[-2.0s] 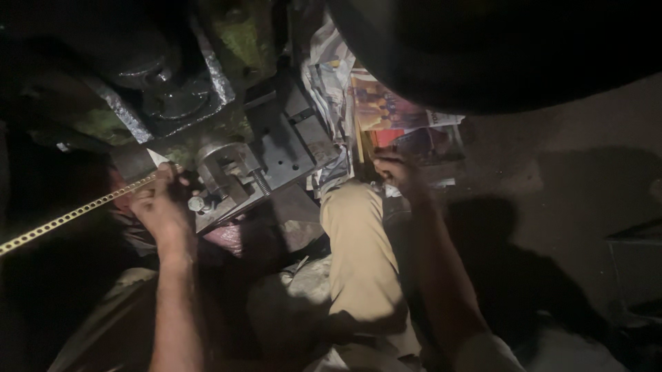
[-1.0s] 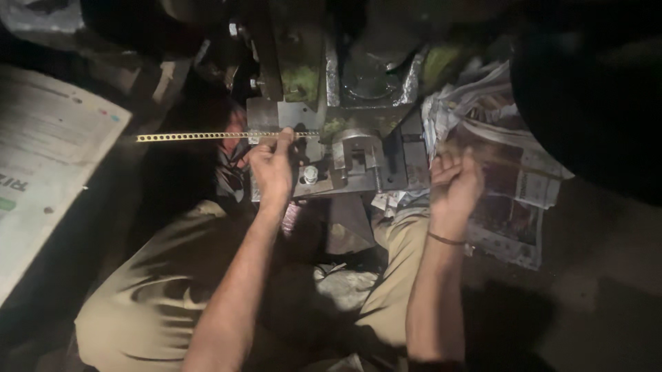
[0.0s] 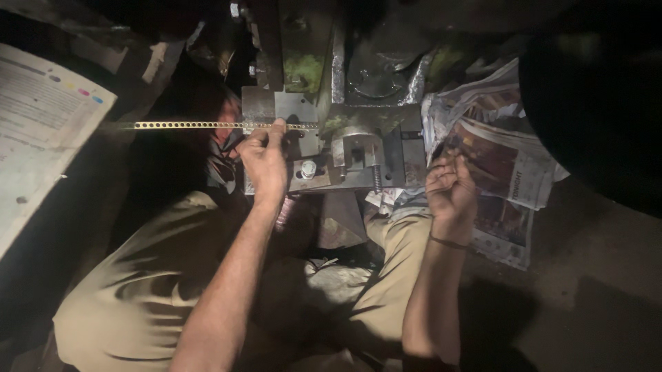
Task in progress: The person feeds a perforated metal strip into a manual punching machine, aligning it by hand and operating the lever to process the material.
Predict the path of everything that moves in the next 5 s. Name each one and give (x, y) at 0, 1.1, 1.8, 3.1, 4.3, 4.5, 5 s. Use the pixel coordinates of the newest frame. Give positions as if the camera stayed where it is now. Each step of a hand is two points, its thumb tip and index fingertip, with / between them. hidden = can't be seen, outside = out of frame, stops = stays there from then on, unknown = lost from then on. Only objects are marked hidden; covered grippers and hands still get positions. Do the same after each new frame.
perforated brass strip: (223, 125) (261, 182) hidden hidden hidden hidden hidden
plain brass strip: (459, 150) hidden (410, 223) (472, 180) (460, 126) (457, 125) (466, 129)
left hand: (280, 122)/(287, 140) (287, 189)/(299, 198) (308, 272)/(296, 241) (307, 134)/(308, 130) (317, 135)/(320, 128) (316, 132)/(319, 130) (311, 126)/(311, 121)
right hand: (461, 156)/(458, 153) (401, 133)/(396, 131) (371, 231)/(370, 225) (450, 164)/(447, 160) (443, 123)/(429, 124) stops

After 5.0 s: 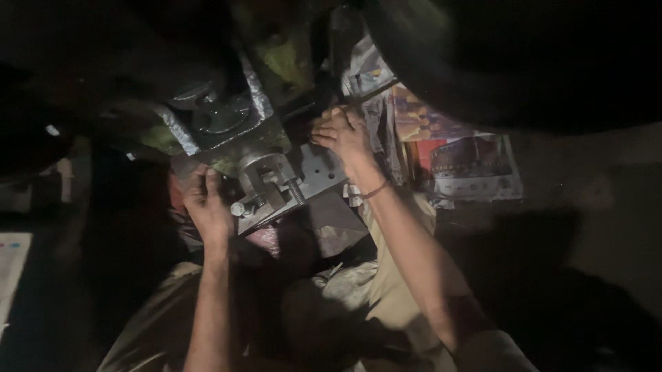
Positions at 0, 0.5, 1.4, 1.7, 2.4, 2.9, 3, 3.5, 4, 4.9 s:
plain brass strip: (357, 101) (355, 103) (357, 97) (362, 99) (364, 96) (357, 99) (360, 101) (361, 98) (350, 100) (339, 109)
left hand: (211, 171)/(213, 165) (204, 171)/(206, 161) (194, 178)/(198, 167) (192, 181)/(195, 170) (192, 183)/(195, 172) (192, 185)/(197, 173) (192, 185)/(196, 174) (190, 186)/(195, 175) (187, 188)/(193, 177) (186, 190)/(192, 179)
right hand: (336, 109)/(327, 115) (331, 110)/(325, 116) (330, 108)/(322, 115) (342, 111)/(331, 113) (350, 110)/(339, 107) (340, 109)/(335, 115) (346, 110)/(334, 109) (341, 108)/(334, 109) (327, 118)/(321, 116) (315, 127)/(311, 122)

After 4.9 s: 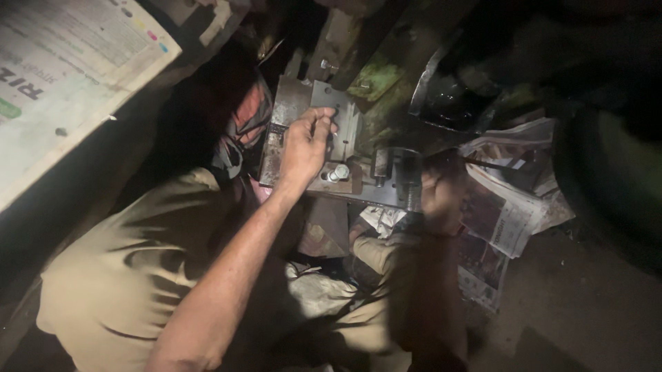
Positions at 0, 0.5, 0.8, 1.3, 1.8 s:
left hand: (324, 117)/(331, 112) (327, 119)/(333, 114) (327, 120)/(333, 115) (327, 118)/(333, 114) (349, 125)/(343, 132)
right hand: (441, 157)/(441, 151) (457, 153)/(451, 150) (438, 159)/(444, 145) (449, 156)/(449, 151) (456, 158)/(446, 148)

